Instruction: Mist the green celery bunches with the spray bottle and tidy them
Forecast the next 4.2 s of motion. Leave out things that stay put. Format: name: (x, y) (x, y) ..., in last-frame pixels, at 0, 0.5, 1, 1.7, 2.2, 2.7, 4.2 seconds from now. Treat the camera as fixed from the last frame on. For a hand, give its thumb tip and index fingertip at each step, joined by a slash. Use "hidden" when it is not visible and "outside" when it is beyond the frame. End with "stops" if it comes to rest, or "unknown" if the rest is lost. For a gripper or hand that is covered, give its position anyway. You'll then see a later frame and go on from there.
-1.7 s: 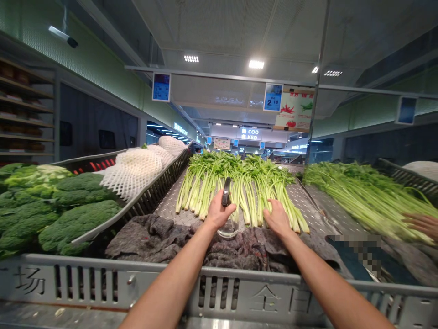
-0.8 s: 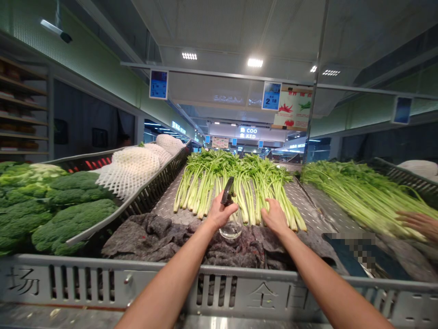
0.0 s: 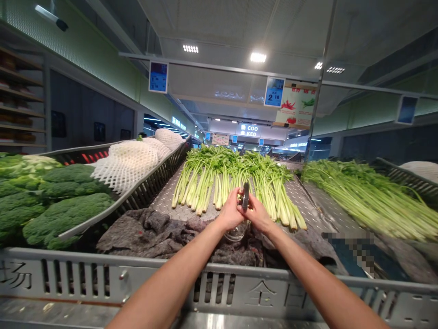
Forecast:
clear spray bottle with black trigger: (240, 218) (264, 210) (266, 212) (275, 215) (280, 215) (282, 215) (283, 231)
left hand: (250, 212)/(242, 189) (232, 199)/(226, 184) (226, 197)/(220, 185) (227, 199)/(223, 187) (226, 199)/(222, 187) (226, 199)/(222, 188) (229, 209)/(224, 196)
right hand: (238, 206)/(237, 191) (266, 194)/(263, 189) (265, 198)/(265, 192) (277, 196)/(276, 192) (284, 195)/(285, 193) (286, 196)/(288, 194) (285, 218)/(282, 213)

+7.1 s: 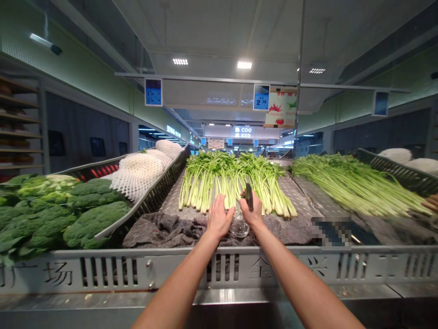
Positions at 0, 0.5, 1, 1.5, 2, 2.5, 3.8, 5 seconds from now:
clear spray bottle with black trigger: (242, 217) (239, 215) (239, 213) (232, 210) (230, 212) (221, 210) (241, 206) (277, 215)
left hand: (232, 207)/(225, 195) (225, 203)/(218, 193) (228, 204)/(223, 195) (232, 218)/(224, 202) (235, 231)/(226, 208) (225, 228)/(219, 209) (245, 226)/(236, 202) (283, 234)/(266, 208)
right hand: (242, 199)/(241, 194) (239, 200)/(238, 194) (238, 196)/(236, 192) (231, 192)/(230, 188) (229, 198)/(227, 193) (218, 194)/(217, 192) (239, 190)/(238, 187) (274, 197)/(272, 193)

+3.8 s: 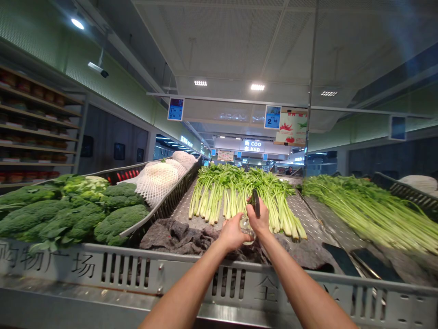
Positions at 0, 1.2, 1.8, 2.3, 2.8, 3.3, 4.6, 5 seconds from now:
clear spray bottle with black trigger: (250, 221) (286, 234) (290, 242) (285, 240) (272, 232) (262, 226) (258, 228) (244, 217)
left hand: (253, 241)/(245, 216) (292, 255)/(275, 225) (295, 266)/(281, 235) (289, 264)/(277, 238) (275, 252)/(264, 225) (262, 242)/(254, 219) (260, 247)/(249, 222) (245, 233)/(237, 210)
right hand: (249, 205)/(248, 201) (283, 215)/(281, 211) (290, 225)/(288, 220) (285, 225)/(283, 220) (271, 217)/(270, 213) (261, 212)/(261, 206) (256, 214)/(253, 210) (242, 204)/(241, 199)

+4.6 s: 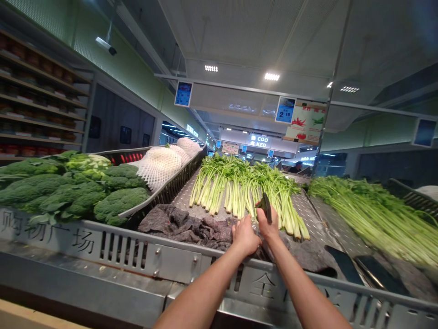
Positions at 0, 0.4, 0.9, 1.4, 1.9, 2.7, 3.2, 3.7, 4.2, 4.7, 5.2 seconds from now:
clear spray bottle with black trigger: (259, 223) (246, 210) (238, 220) (233, 217) (228, 210) (213, 208) (220, 208) (237, 215) (252, 215) (261, 210) (262, 211)
left hand: (260, 242)/(250, 216) (245, 226)/(239, 202) (238, 236)/(234, 214) (234, 234)/(229, 211) (230, 226)/(225, 204) (215, 224)/(214, 203) (221, 223)/(219, 203) (238, 231)/(235, 209) (252, 232)/(248, 210) (263, 225)/(256, 204) (264, 227)/(256, 205)
right hand: (259, 208)/(256, 204) (245, 197)/(244, 191) (238, 206)/(237, 201) (232, 202)/(231, 199) (228, 197)/(228, 191) (213, 194)/(214, 189) (220, 193)/(220, 189) (239, 198)/(237, 197) (252, 200)/(252, 196) (261, 195)/(259, 192) (264, 198)/(263, 195)

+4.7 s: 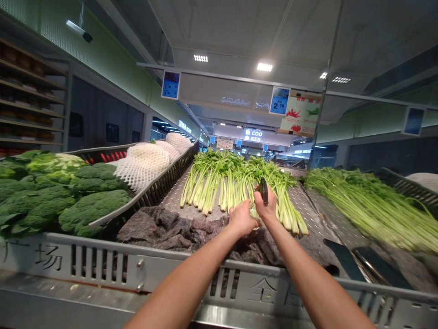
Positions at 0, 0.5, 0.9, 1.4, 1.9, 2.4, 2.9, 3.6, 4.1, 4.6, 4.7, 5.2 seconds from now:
clear spray bottle with black trigger: (257, 207) (259, 209) (256, 217) (262, 218) (271, 220) (279, 221) (285, 227) (286, 230) (285, 228) (283, 227) (285, 227) (284, 232)
left hand: (260, 224)/(252, 202) (261, 226)/(253, 203) (258, 233)/(252, 212) (263, 237)/(258, 210) (264, 229)/(256, 206) (264, 232)/(258, 212) (266, 238)/(262, 215) (264, 236)/(260, 212) (262, 232)/(259, 211) (259, 230)/(256, 210) stops
right hand: (257, 192)/(256, 189) (260, 195)/(259, 192) (254, 203)/(254, 197) (264, 203)/(263, 198) (273, 203)/(274, 198) (280, 204)/(279, 201) (287, 207)/(287, 203) (287, 207)/(287, 206) (287, 207)/(288, 204) (287, 208)/(287, 205) (289, 208)/(291, 203) (289, 210)/(289, 210)

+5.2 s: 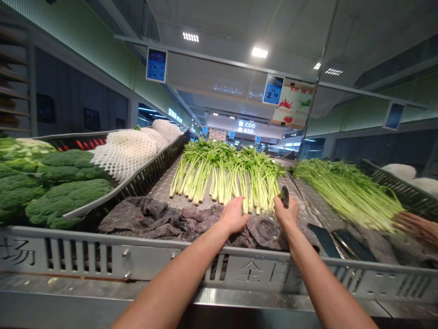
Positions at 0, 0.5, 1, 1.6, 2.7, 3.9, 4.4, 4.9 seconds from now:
clear spray bottle with black trigger: (272, 218) (269, 217) (267, 217) (270, 216) (268, 214) (248, 209) stops
left hand: (247, 215)/(244, 197) (246, 215)/(244, 197) (246, 214)/(244, 197) (244, 214)/(242, 197) (238, 210)/(237, 195) (229, 208)/(225, 195) stops
right hand: (277, 198)/(277, 198) (272, 198)/(271, 195) (269, 198)/(268, 194) (274, 197)/(274, 192) (270, 198)/(270, 193) (251, 192)/(249, 187) stops

